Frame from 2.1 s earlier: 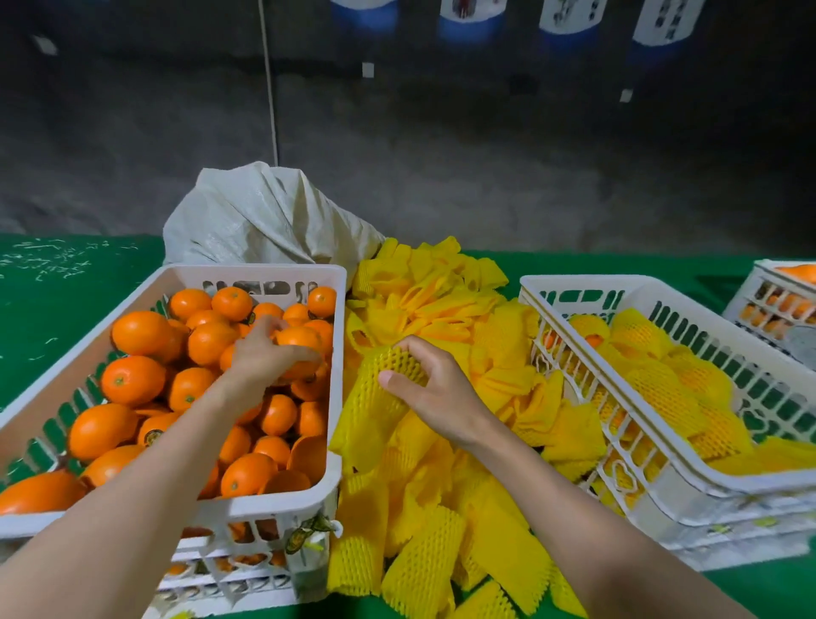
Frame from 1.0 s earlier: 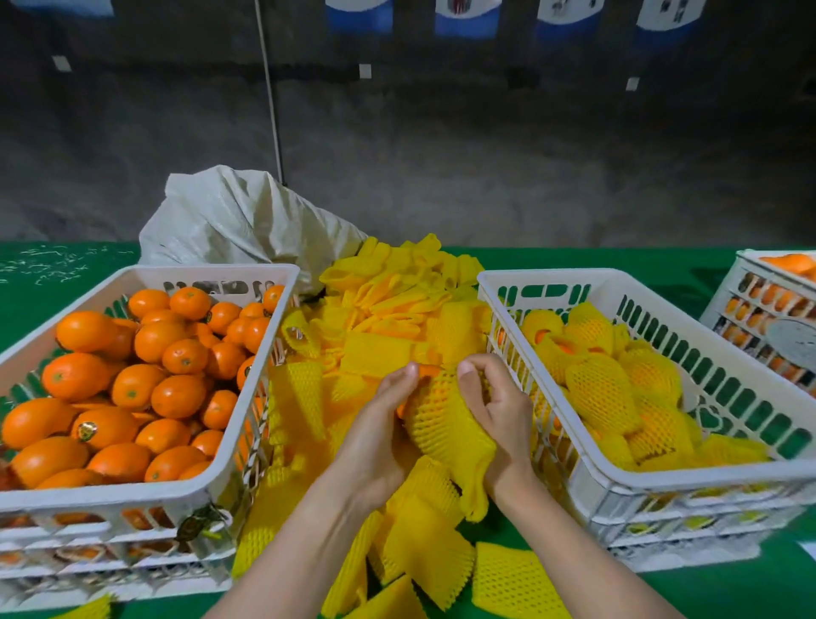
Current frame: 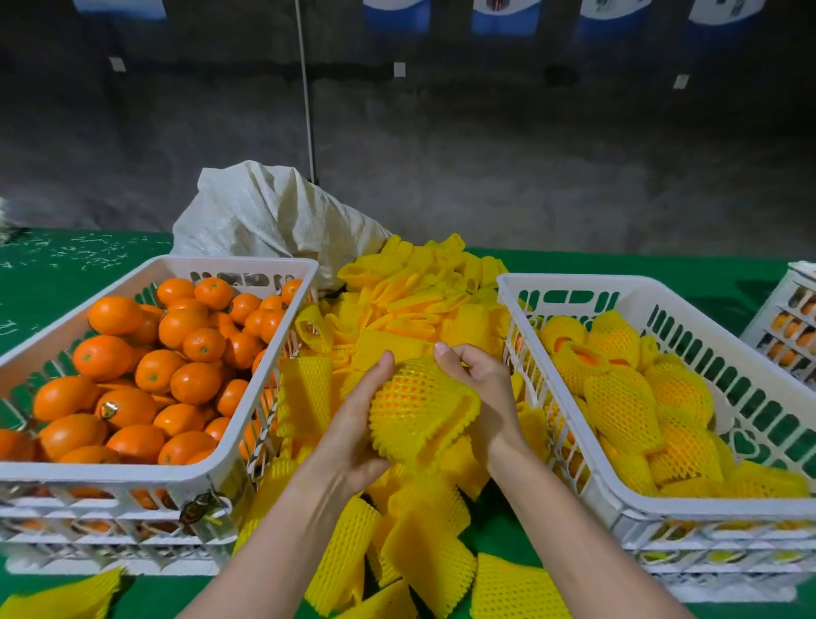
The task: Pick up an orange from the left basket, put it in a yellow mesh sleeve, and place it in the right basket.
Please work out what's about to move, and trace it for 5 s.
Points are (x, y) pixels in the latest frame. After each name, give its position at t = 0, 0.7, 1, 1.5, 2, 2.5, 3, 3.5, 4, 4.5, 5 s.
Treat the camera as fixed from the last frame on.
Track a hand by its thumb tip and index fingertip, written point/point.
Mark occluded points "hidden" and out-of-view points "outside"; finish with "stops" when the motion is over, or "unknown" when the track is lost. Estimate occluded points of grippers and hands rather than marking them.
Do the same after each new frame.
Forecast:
orange: (414, 406) (417, 417) (432, 407) (425, 419) (439, 423) (429, 438) (420, 429) (552, 349) (700, 375) (738, 409) (754, 431)
yellow mesh sleeve: (422, 411) (421, 420) (430, 408) (428, 419) (438, 429) (427, 443) (418, 436) (547, 351) (691, 366) (750, 411) (754, 431)
yellow mesh sleeve: hidden hidden hidden hidden hidden (436, 504) (436, 504) (436, 504) (428, 496) (420, 489) (412, 482)
left hand: (393, 357)/(434, 368) (402, 363)/(369, 412) (386, 373)/(401, 381) (392, 373)/(398, 408) (441, 389)/(455, 402) (442, 398)/(454, 416) (408, 378)/(421, 363) (470, 357)/(485, 350) (647, 418)/(641, 400) (642, 395)/(647, 399) (418, 363)/(435, 364)
right hand: (434, 340)/(444, 384) (449, 376)/(419, 397) (465, 372)/(439, 381) (446, 382)/(421, 387) (472, 360)/(456, 387) (434, 369)/(467, 405) (401, 435)/(417, 388) (535, 349)/(570, 315) (685, 385)/(692, 348) (675, 370)/(690, 344) (436, 485)/(430, 465)

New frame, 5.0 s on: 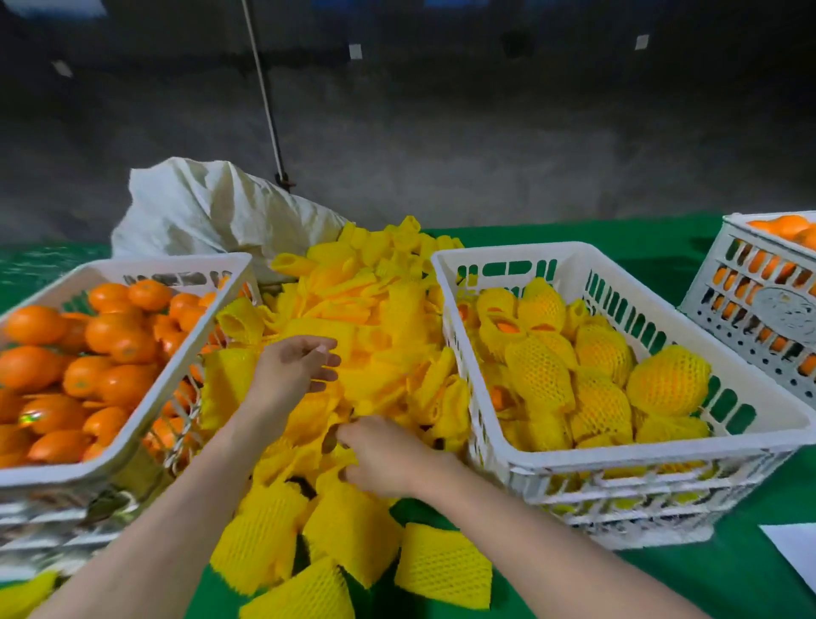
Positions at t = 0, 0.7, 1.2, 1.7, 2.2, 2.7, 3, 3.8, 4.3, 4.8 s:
orange: (133, 346) (133, 346) (133, 346) (133, 346) (126, 323) (137, 307) (206, 327) (290, 387) (314, 401) (312, 406)
yellow mesh sleeve: (339, 462) (314, 414) (202, 357) (154, 390) (160, 393) (236, 393) (278, 414) (335, 421) (341, 426) (344, 407)
left hand: (322, 346)/(337, 345) (270, 395)/(276, 362) (117, 329)/(122, 350) (117, 322)/(126, 329) (141, 317)/(136, 303) (136, 305)/(177, 296) (214, 318)/(223, 295) (282, 367)/(301, 351) (290, 356)/(336, 375) (296, 361)/(315, 379)
right hand: (344, 462)/(342, 443) (279, 372)/(273, 363) (161, 331)/(139, 346) (128, 348)/(107, 343) (137, 347)/(113, 342) (198, 332)/(176, 325) (233, 352)/(202, 354) (322, 360)/(310, 375) (346, 360)/(347, 389) (335, 355)/(346, 373)

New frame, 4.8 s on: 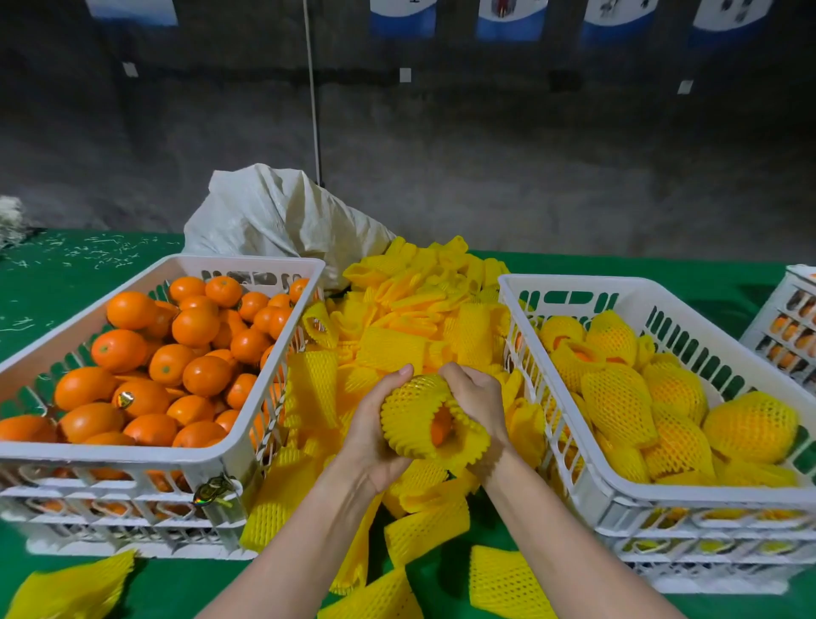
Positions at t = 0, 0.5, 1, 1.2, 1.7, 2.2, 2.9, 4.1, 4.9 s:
orange: (423, 415) (430, 401) (437, 385) (437, 389) (422, 402) (431, 403) (425, 383) (629, 330) (617, 318)
yellow mesh sleeve: (433, 419) (431, 404) (435, 385) (436, 391) (425, 402) (432, 404) (424, 387) (624, 325) (617, 316)
left hand: (417, 371)/(437, 389) (397, 352)/(407, 366) (386, 349)/(405, 370) (401, 352)/(418, 372) (425, 353)/(456, 381) (428, 344)/(458, 375) (389, 323)/(407, 335) (621, 391)/(607, 357) (371, 381)/(385, 371)
right hand: (439, 368)/(455, 387) (460, 364)/(423, 383) (447, 367)/(425, 365) (446, 368)/(428, 364) (454, 357)/(449, 379) (452, 361)/(441, 358) (415, 362)/(414, 334) (618, 309)/(625, 304) (426, 389)/(405, 378)

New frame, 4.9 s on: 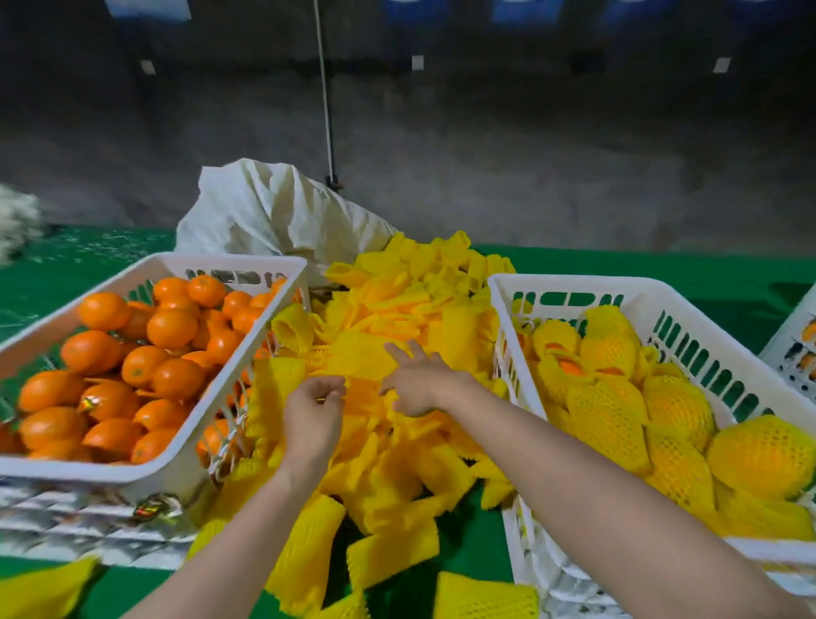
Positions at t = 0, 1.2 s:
yellow mesh sleeve: (361, 356) (235, 383)
left hand: (331, 392)/(347, 382) (205, 387)/(194, 396)
right hand: (396, 400)/(378, 386) (272, 356)/(271, 351)

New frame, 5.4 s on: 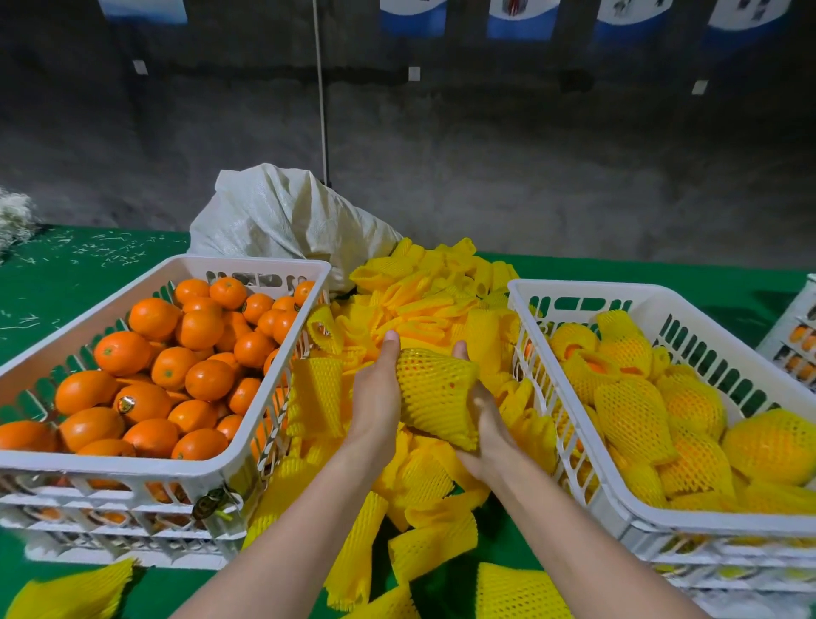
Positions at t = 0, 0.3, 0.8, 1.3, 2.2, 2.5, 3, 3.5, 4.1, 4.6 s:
orange: (427, 387) (431, 392) (440, 396) (429, 424) (628, 362) (637, 323) (547, 316) stops
yellow mesh sleeve: (436, 394) (437, 399) (437, 397) (429, 426) (626, 361) (637, 320) (543, 314) stops
yellow mesh sleeve: hidden hidden hidden hidden hidden hidden hidden (488, 360) (390, 366) (258, 378)
left hand: (391, 329)/(408, 362) (402, 333)/(392, 388) (402, 344)/(407, 398) (431, 370)/(455, 388) (572, 380)/(576, 369) (611, 394)/(607, 364) (581, 407)/(584, 351) (460, 363)/(467, 345) (350, 375)/(336, 340) (252, 320)/(249, 351)
right hand: (460, 350)/(419, 362) (457, 354)/(411, 364) (445, 355)/(423, 364) (447, 394)/(447, 356) (602, 356)/(634, 333) (614, 321)/(639, 301) (530, 330)/(547, 288) (482, 326)/(476, 317) (384, 344)/(380, 318) (290, 336)/(293, 331)

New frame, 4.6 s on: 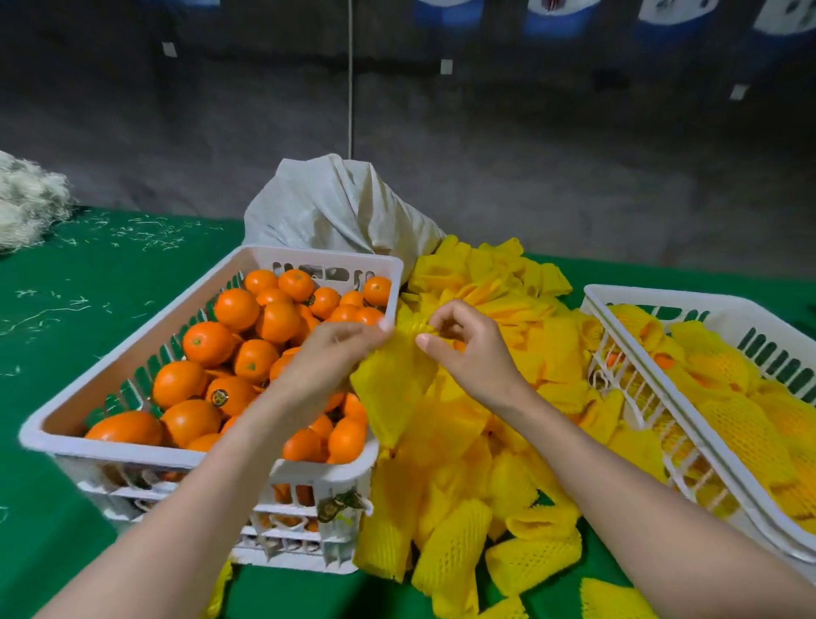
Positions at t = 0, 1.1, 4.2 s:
orange: (288, 370) (382, 326) (555, 419)
yellow mesh sleeve: (394, 380) (429, 401) (554, 413)
left hand: (392, 320)/(386, 353) (386, 307)/(399, 310) (501, 362)/(524, 383)
right hand: (419, 338)/(430, 334) (436, 356)/(432, 343) (556, 367)/(546, 391)

